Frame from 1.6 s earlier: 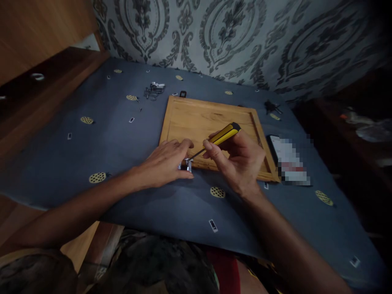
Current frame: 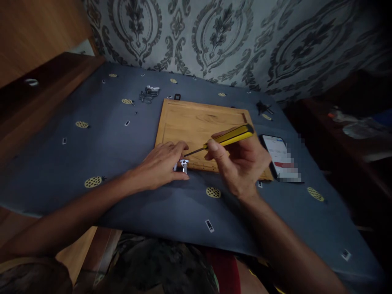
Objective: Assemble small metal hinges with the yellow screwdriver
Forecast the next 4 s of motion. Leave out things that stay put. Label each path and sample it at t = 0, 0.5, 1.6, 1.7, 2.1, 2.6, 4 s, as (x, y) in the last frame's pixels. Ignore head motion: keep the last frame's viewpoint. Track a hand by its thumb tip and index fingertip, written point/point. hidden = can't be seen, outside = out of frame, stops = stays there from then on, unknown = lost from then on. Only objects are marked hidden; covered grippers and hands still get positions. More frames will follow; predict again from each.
yellow and black screwdriver: (223, 140) (214, 141) (208, 143) (208, 144) (217, 141) (212, 141) (222, 139)
right hand: (205, 140)/(211, 145) (198, 143)/(207, 150) (190, 150)/(203, 152) (188, 150)/(205, 154) (202, 141)/(210, 150) (196, 143)/(207, 151) (210, 136)/(209, 141)

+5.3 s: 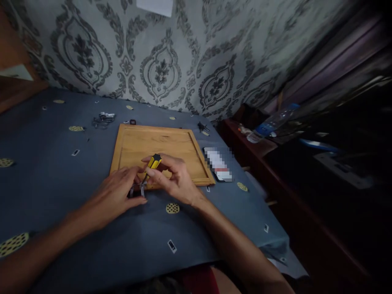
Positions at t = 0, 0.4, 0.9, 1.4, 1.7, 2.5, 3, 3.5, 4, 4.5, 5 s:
yellow and black screwdriver: (152, 166) (151, 166) (152, 166) (153, 167) (153, 167) (155, 167) (153, 165) (158, 166) (161, 162) (156, 164) (155, 164)
left hand: (145, 195)/(142, 182) (146, 195)/(143, 179) (144, 198)/(143, 179) (144, 197)/(143, 178) (144, 197)/(143, 177) (147, 193)/(141, 179) (145, 196)/(144, 175) (145, 197)/(144, 174) (144, 198)/(144, 173) (143, 197)/(143, 176) (144, 196)/(142, 177)
right hand: (143, 170)/(143, 172) (142, 174)/(145, 173) (139, 176)/(149, 174) (137, 176)/(152, 174) (138, 175)/(154, 175) (142, 173)/(155, 175) (144, 173)/(147, 174) (144, 171)/(154, 172) (146, 166)/(159, 169) (142, 169)/(155, 169) (143, 171)/(144, 162)

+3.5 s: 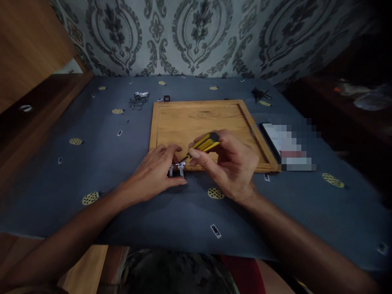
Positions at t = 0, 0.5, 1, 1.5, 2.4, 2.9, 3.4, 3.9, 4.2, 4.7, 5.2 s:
right hand: (186, 151)/(197, 153) (188, 145)/(203, 150) (182, 148)/(197, 149) (185, 150)/(184, 141) (183, 151)/(188, 149) (181, 154)/(199, 153) (184, 153)/(205, 154) (187, 146)/(205, 148) (185, 148)/(203, 148) (182, 154)/(185, 145) (176, 157)/(187, 155)

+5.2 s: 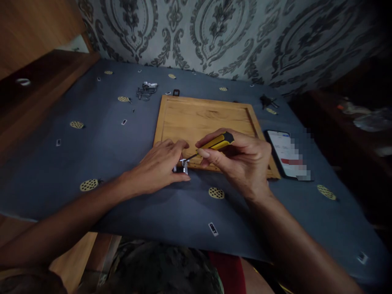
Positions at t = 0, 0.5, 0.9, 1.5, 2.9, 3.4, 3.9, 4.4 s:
yellow and black screwdriver: (212, 145) (210, 142) (209, 144) (220, 141) (212, 140) (213, 141) stops
right hand: (190, 151)/(199, 151) (196, 151)/(199, 149) (190, 154)/(202, 152) (202, 144)/(209, 146) (193, 148)/(205, 149) (190, 146)/(212, 152) (196, 152)/(197, 152) (193, 148)/(201, 152)

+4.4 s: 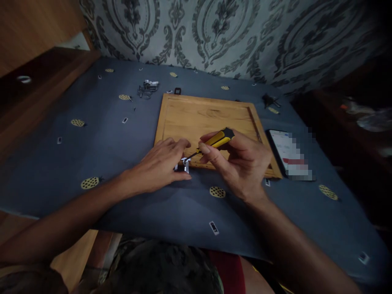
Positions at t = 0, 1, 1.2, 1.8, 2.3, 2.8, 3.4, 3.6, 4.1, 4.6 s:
yellow and black screwdriver: (213, 142) (219, 138) (216, 139) (214, 139) (231, 130) (217, 137) (215, 140) (217, 141) (220, 142) (225, 140)
left hand: (187, 174)/(190, 154) (188, 174)/(190, 153) (187, 175)/(192, 151) (187, 175)/(191, 152) (188, 174)/(190, 153) (187, 174)/(189, 154) (187, 175)/(187, 157) (187, 174)/(186, 155) (163, 129)/(167, 120) (118, 109)/(122, 107)
right hand: (194, 146)/(202, 151) (206, 136)/(205, 142) (202, 140)/(203, 144) (197, 144)/(201, 144) (222, 127)/(218, 134) (205, 138)/(206, 146) (205, 140)/(204, 143) (209, 140)/(206, 143) (217, 140)/(212, 144) (218, 135)/(212, 143)

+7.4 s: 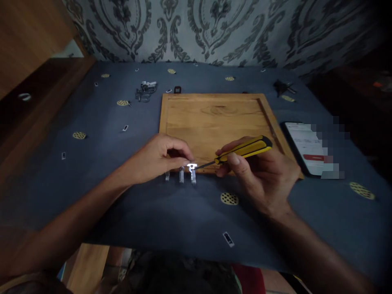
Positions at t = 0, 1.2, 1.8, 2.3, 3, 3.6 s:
left hand: (190, 162)/(193, 166) (195, 166)/(192, 172) (197, 167)/(191, 171) (197, 187)/(191, 165) stops
right hand: (223, 153)/(220, 155) (223, 162)/(224, 164) (224, 156)/(226, 166) (228, 155)/(228, 163) (220, 158)/(222, 159) (229, 152)/(224, 149)

